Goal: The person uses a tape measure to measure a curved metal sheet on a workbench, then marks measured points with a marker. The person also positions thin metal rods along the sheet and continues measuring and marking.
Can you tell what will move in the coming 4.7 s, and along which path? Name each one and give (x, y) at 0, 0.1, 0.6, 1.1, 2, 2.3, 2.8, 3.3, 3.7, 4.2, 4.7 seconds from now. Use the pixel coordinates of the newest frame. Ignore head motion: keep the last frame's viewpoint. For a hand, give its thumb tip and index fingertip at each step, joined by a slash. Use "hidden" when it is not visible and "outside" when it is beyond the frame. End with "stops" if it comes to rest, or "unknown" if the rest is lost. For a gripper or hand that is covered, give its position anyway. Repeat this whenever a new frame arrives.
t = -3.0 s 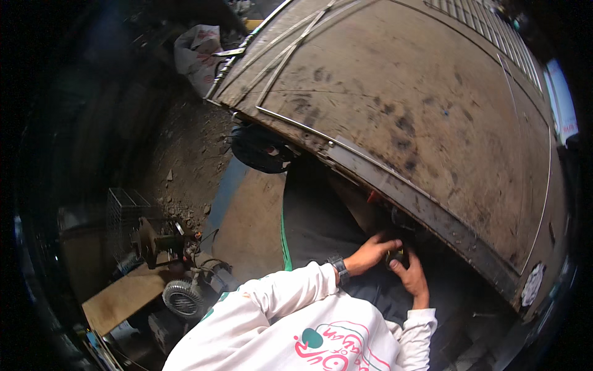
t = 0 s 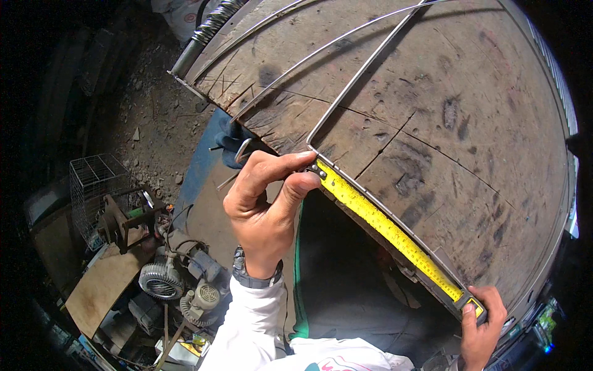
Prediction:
yellow and black tape measure: (471, 307) (472, 307) (476, 308) (468, 294) (460, 298) (456, 295) (453, 294) stops
left hand: (316, 179)/(303, 152) (322, 178)/(307, 151) (308, 163)/(295, 140) (298, 139)/(288, 121) (267, 132)/(260, 131) (257, 129)/(251, 128) (255, 126)/(248, 125) stops
right hand: (468, 305)/(471, 289) (470, 304)/(473, 290) (470, 305)/(476, 290) (454, 303)/(481, 272) (457, 303)/(469, 279) (453, 300)/(462, 275) (455, 298)/(463, 276) (455, 298)/(463, 276) (457, 293)/(462, 272) (453, 297)/(463, 272) (455, 292)/(462, 272)

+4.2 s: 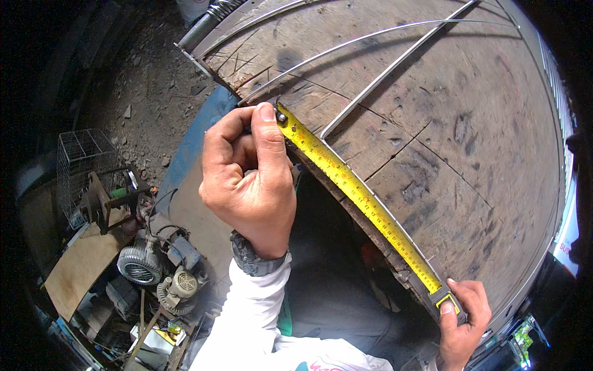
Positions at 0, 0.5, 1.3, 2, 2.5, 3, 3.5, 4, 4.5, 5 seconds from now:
yellow and black tape measure: (447, 305) (446, 305) (444, 311) (408, 359) (363, 345) (371, 336) (361, 314) (357, 301) hidden hidden
left hand: (265, 111)/(255, 112) (267, 111)/(259, 111) (271, 113)/(264, 114) (365, 279)/(364, 267) (371, 312)/(373, 320) (358, 342)/(370, 321) (362, 318)/(371, 295) (358, 307)/(367, 282) (379, 284)/(371, 267) (385, 268)/(376, 259)
right hand: (440, 307)/(451, 283) (443, 302)/(450, 284) (445, 300)/(450, 280) (395, 352)/(402, 341) (373, 351)/(374, 335) (378, 333)/(381, 325) (372, 312)/(375, 302) (365, 301)/(365, 294) (372, 265)/(371, 259) (374, 263)/(371, 260)

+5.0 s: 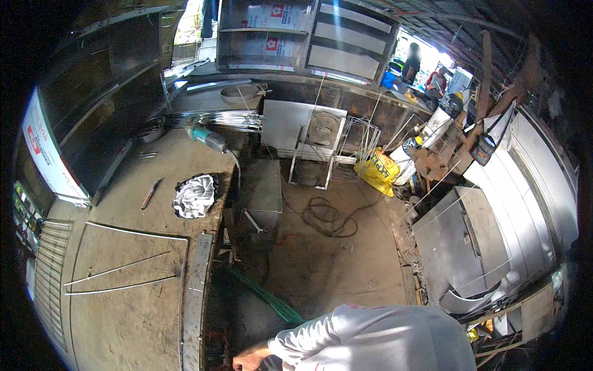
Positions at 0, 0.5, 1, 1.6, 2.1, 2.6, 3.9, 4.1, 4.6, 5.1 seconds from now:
yellow and black tape measure: hidden hidden (214, 366) (188, 212) (188, 191) (186, 201) stops
left hand: outside outside outside outside outside outside outside outside outside (261, 366)/(260, 364)
right hand: outside outside (234, 349)/(223, 341) (203, 203)/(194, 188) (197, 185)/(194, 174) (199, 198)/(196, 180) (202, 203)/(196, 187) (204, 197)/(204, 184) (241, 302)/(237, 289) (243, 355)/(241, 347)

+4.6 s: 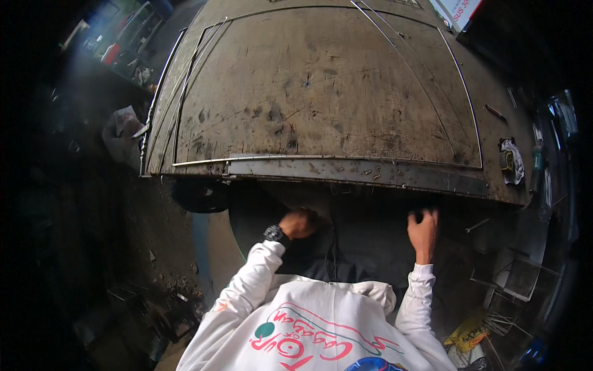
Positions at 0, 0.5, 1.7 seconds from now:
right hand: (412, 214)/(422, 209) (352, 214)/(356, 210) (334, 236)/(335, 232)

